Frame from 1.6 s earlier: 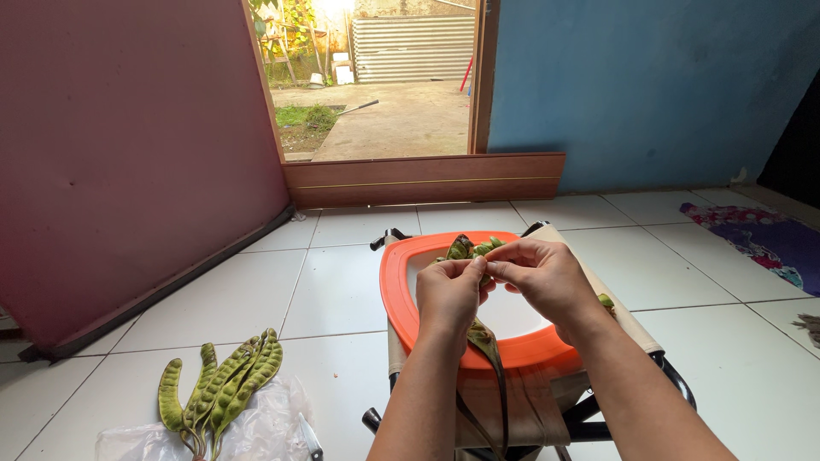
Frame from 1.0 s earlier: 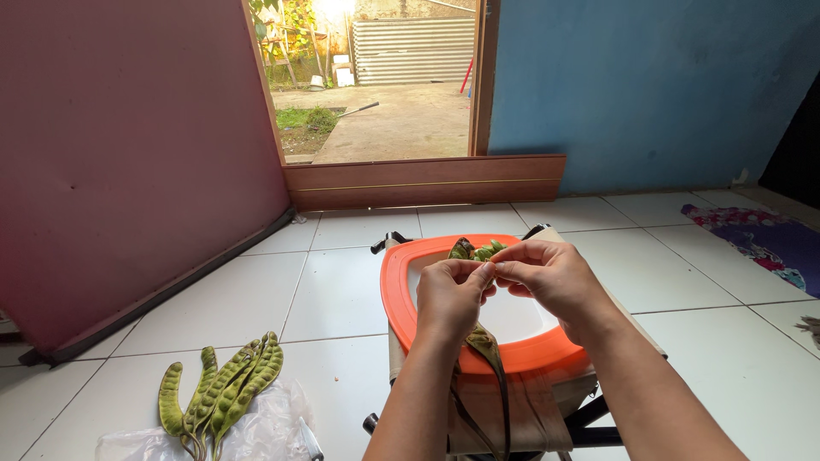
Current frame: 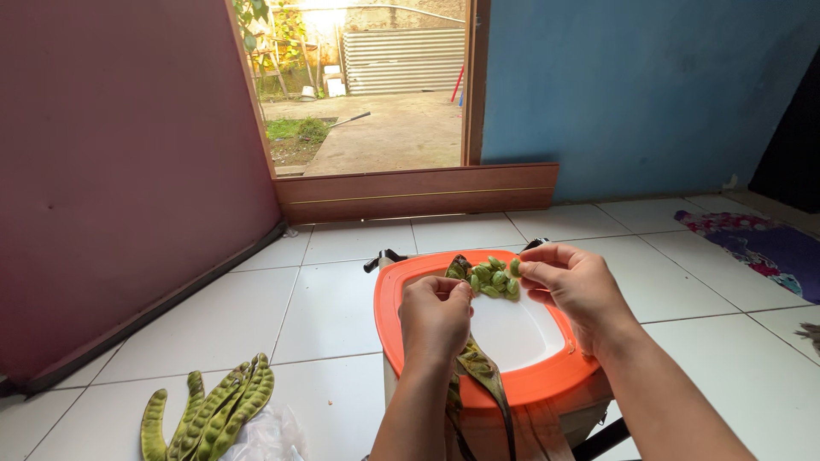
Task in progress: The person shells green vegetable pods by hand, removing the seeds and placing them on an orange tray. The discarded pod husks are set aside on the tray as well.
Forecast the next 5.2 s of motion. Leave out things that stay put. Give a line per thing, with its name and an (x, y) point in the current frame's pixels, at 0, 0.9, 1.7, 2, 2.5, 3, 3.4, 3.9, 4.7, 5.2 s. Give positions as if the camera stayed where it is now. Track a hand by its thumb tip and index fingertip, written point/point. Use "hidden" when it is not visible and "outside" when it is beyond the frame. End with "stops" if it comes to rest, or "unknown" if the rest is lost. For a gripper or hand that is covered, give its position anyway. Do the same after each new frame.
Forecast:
green bean seed: (515, 268) (494, 263) hidden hidden hidden hidden hidden hidden hidden hidden
green bean seed: hidden hidden hidden hidden (529, 286) (543, 285) (545, 288) (553, 294) (539, 282) (542, 283)
left hand: (463, 285)/(466, 292) (469, 281)/(471, 279) (478, 284)/(479, 269) (492, 286)/(491, 271) (525, 288)/(523, 269) (534, 295)/(531, 278) (532, 293)/(544, 275) (538, 296)/(553, 277) (528, 288)/(529, 272) (535, 279)/(530, 275)
right hand: (522, 265)/(520, 264) (497, 263)/(496, 256) (503, 260)/(495, 261) (493, 270)/(486, 271) (549, 280)/(534, 274) (557, 272)/(544, 283) (560, 279)/(548, 284) (567, 284)/(554, 289) (567, 266)/(545, 282) (557, 274)/(538, 280)

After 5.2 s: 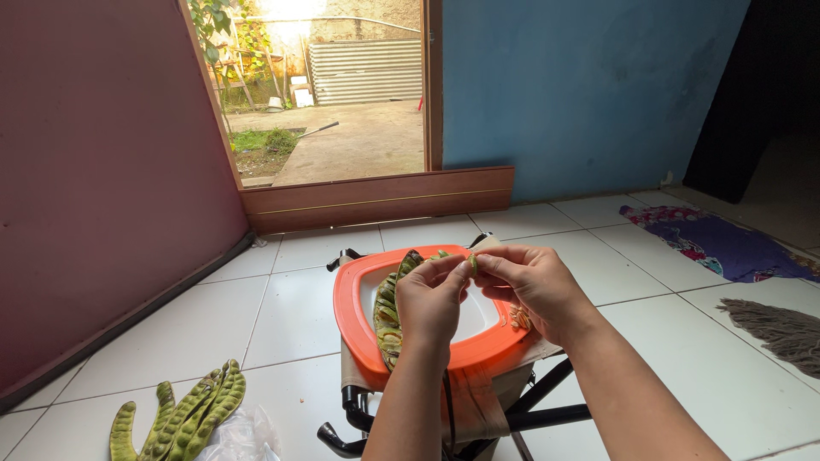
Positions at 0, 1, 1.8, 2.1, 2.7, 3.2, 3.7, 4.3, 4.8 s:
left hand: (467, 262)/(466, 259) (480, 267)/(483, 265) (476, 270)/(487, 261) (476, 268)/(479, 255) (463, 261)/(468, 261) (466, 263)/(469, 260) stops
right hand: (483, 256)/(470, 262) (488, 264)/(479, 259) stops

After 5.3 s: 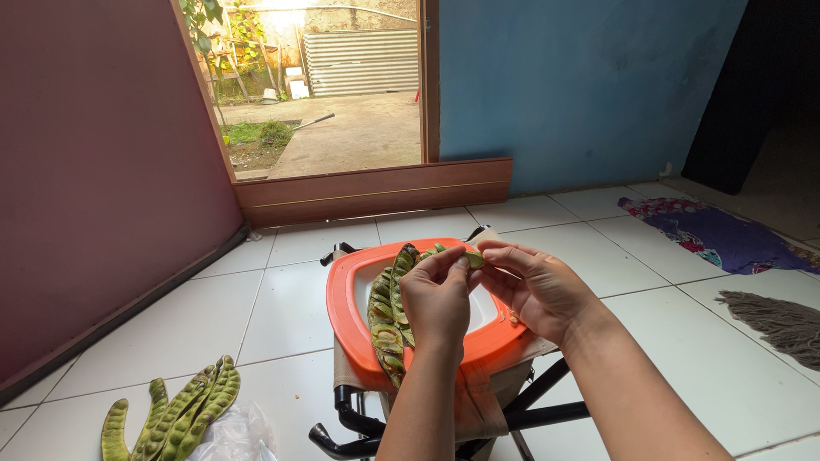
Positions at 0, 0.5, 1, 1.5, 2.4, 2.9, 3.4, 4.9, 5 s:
green bean seed: (474, 260) (477, 260) (476, 260) (472, 256) (473, 269) (474, 276) (479, 277) hidden hidden
left hand: (462, 256)/(467, 248) (465, 256)/(470, 248) (465, 257)/(470, 249) (461, 253)/(465, 246) (472, 260)/(476, 259) (468, 267)/(482, 267) (470, 267)/(486, 266) stops
right hand: (491, 252)/(481, 250) (497, 251)/(487, 250) (494, 255)/(484, 251) (494, 251)/(483, 245) (477, 266)/(477, 258) (481, 273)/(476, 266) (490, 267)/(484, 266) stops

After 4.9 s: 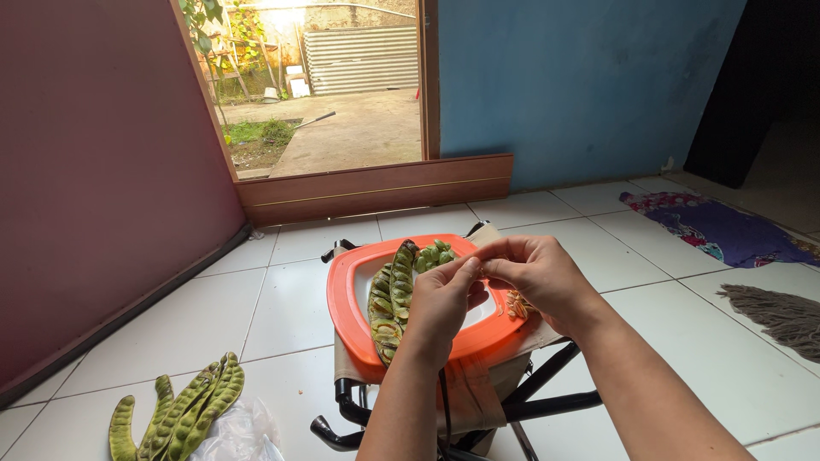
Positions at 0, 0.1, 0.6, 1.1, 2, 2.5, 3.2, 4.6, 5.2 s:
green bean seed: hidden hidden (481, 263) (482, 277) (491, 279) (492, 280) (490, 275) (487, 266) hidden
thin orange seed skin: hidden (479, 267) (485, 260) (512, 256) (521, 281) (521, 283) (521, 282) hidden hidden
left hand: (474, 259)/(486, 260) (471, 261)/(486, 262) (476, 266)/(477, 255) (474, 273)/(473, 259) (476, 282)/(477, 260) (478, 284)/(478, 262) (488, 276)/(479, 260) (486, 271)/(468, 242) (487, 270)/(457, 216)
right hand: (483, 262)/(474, 261) (484, 261)/(474, 262) (495, 255)/(487, 249) (527, 247)/(514, 240) (531, 272)/(527, 251) (538, 266)/(539, 258) (531, 272)/(524, 262) (500, 262)/(493, 259) (497, 256)/(491, 254)

